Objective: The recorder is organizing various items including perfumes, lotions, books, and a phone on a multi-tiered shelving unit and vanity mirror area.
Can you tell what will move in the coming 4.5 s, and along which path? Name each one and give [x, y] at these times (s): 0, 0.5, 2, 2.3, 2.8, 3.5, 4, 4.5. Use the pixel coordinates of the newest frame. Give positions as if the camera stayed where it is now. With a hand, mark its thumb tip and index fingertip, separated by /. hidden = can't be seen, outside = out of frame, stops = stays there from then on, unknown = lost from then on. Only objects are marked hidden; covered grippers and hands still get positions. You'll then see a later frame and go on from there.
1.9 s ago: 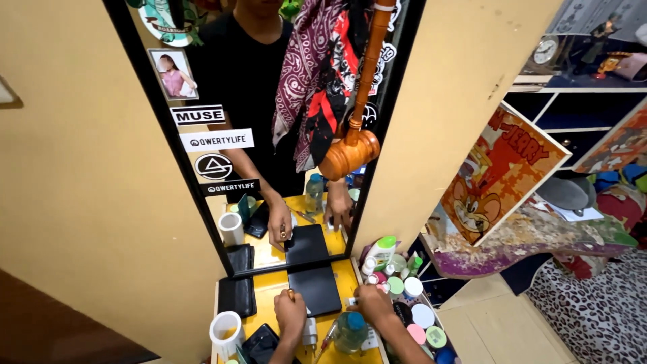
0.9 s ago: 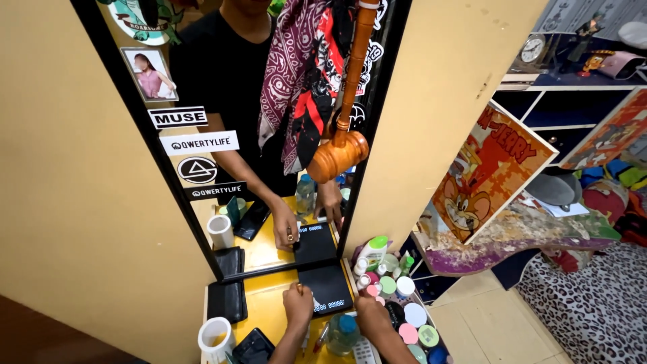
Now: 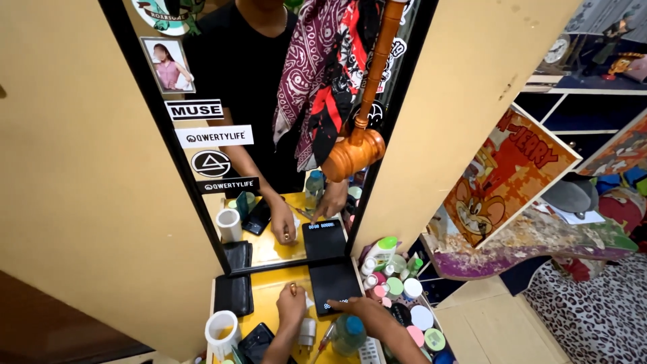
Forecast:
white charger plug: [306, 333] [306, 333] [306, 332] [300, 321] [290, 304] [277, 281] [274, 281] [272, 282]
black charger plug: hidden hidden hidden [389, 334] [307, 273] [292, 277] stops
left hand: [299, 286]/[299, 290] [296, 297]/[293, 297] [317, 347]/[294, 333] [305, 335]/[290, 327] [291, 305]/[277, 292] [280, 284]/[270, 268] [266, 277]/[263, 273] [267, 280]/[262, 273]
right hand: [350, 317]/[330, 300] [335, 323]/[314, 307] [376, 311]/[372, 317] [399, 307]/[385, 310] [320, 274]/[314, 258] [291, 285]/[291, 272] stops

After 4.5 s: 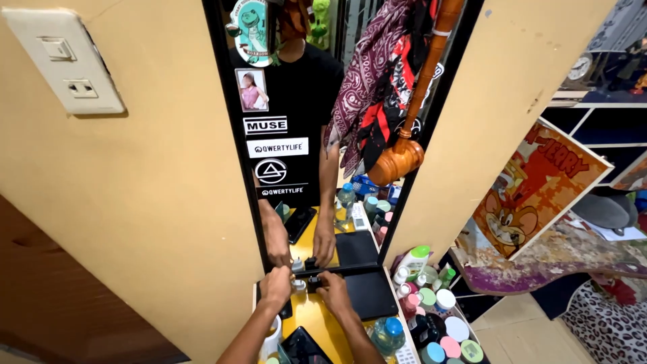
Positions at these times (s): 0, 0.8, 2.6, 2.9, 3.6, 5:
small gold perfume bottle: hidden [264, 295] hidden hidden [453, 285] hidden
flat teal packet: [279, 345] [279, 345] [340, 265] [342, 279] [500, 294] hidden
small bottle with pale green cap: [269, 355] [269, 355] hidden [276, 359] [474, 292] hidden
left hand: [294, 285]/[289, 277] [274, 300]/[268, 302] unknown
right hand: [317, 289]/[318, 276] [313, 343]/[304, 324] [343, 267]/[347, 262] [342, 284]/[348, 279] [485, 293]/[489, 286] [469, 296]/[466, 290]

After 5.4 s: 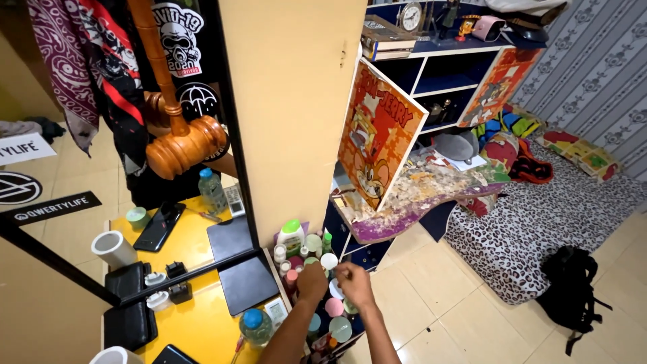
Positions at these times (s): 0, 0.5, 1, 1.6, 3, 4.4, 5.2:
small gold perfume bottle: hidden [309, 267] [306, 278] [284, 355] outside outside outside
crumpled white tissue: hidden [326, 283] [350, 294] hidden hidden outside outside
left hand: [321, 268]/[320, 269] [325, 268]/[325, 270] [318, 283]/[316, 283] outside/[281, 344] outside outside outside
right hand: [338, 273]/[336, 270] [323, 293]/[324, 270] [351, 290]/[351, 282] outside/[282, 353] outside outside outside

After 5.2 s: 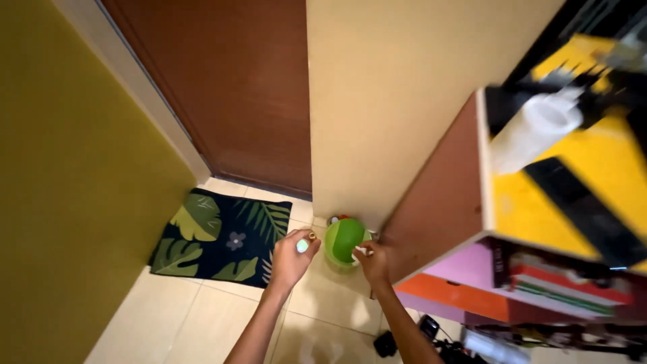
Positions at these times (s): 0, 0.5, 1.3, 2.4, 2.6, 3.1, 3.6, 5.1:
small gold perfume bottle: [312, 237] [307, 243] [344, 243] outside outside outside hidden hidden
crumpled white tissue: [360, 252] [344, 244] hidden hidden hidden hidden hidden hidden
round mint-green jar: [302, 245] [297, 249] [326, 249] outside outside outside hidden hidden
green trash bin swing lid: [347, 240] [352, 223] [347, 252] [347, 252] [347, 252] [347, 252] hidden hidden
left hand: [318, 242]/[312, 234] [312, 246]/[309, 239] [348, 252]/[346, 241] outside outside outside unknown
right hand: [354, 251]/[358, 248] [343, 245]/[345, 244] [351, 272]/[357, 247] outside outside outside unknown

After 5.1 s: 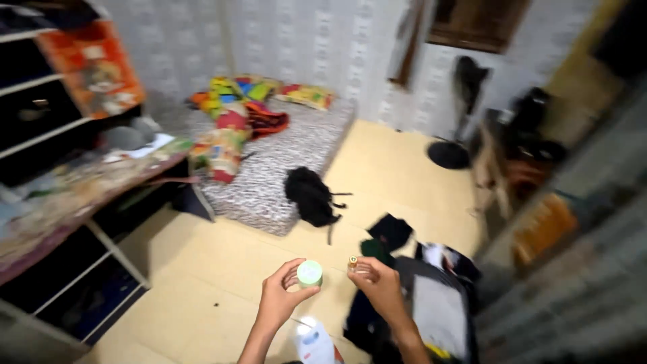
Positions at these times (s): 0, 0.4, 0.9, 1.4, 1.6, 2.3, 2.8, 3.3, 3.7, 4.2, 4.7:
small gold perfume bottle: [353, 264] [282, 208] [209, 173] [144, 141] [121, 134] [33, 102] outside outside outside stops
round mint-green jar: [309, 274] [235, 233] [165, 197] [97, 162] [77, 152] outside outside outside outside outside outside
left hand: [316, 289]/[305, 261] [247, 241]/[227, 225] [181, 201]/[156, 194] [111, 162]/[86, 158] [91, 153]/[67, 149] outside outside outside outside outside outside
right hand: [351, 275]/[353, 261] [284, 215]/[282, 206] [214, 178]/[210, 171] [147, 143]/[143, 139] [123, 136]/[119, 132] [35, 103]/[31, 99] outside outside outside outside outside

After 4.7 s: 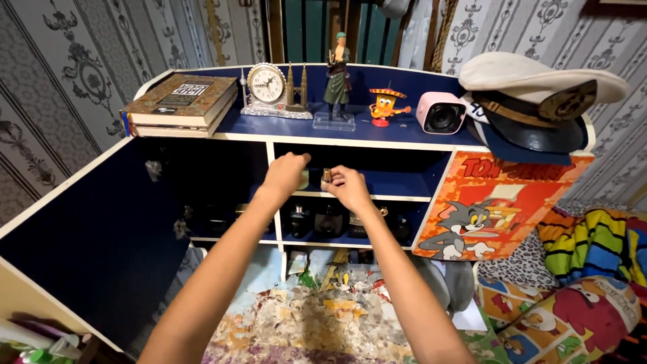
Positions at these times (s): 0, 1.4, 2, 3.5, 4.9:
left hand: [301, 176]/[304, 163] [299, 177]/[313, 170] [303, 177]/[313, 170] outside outside
right hand: [324, 185]/[328, 176] [321, 184]/[323, 175] [322, 183]/[324, 169] [231, 359]/[227, 331] outside

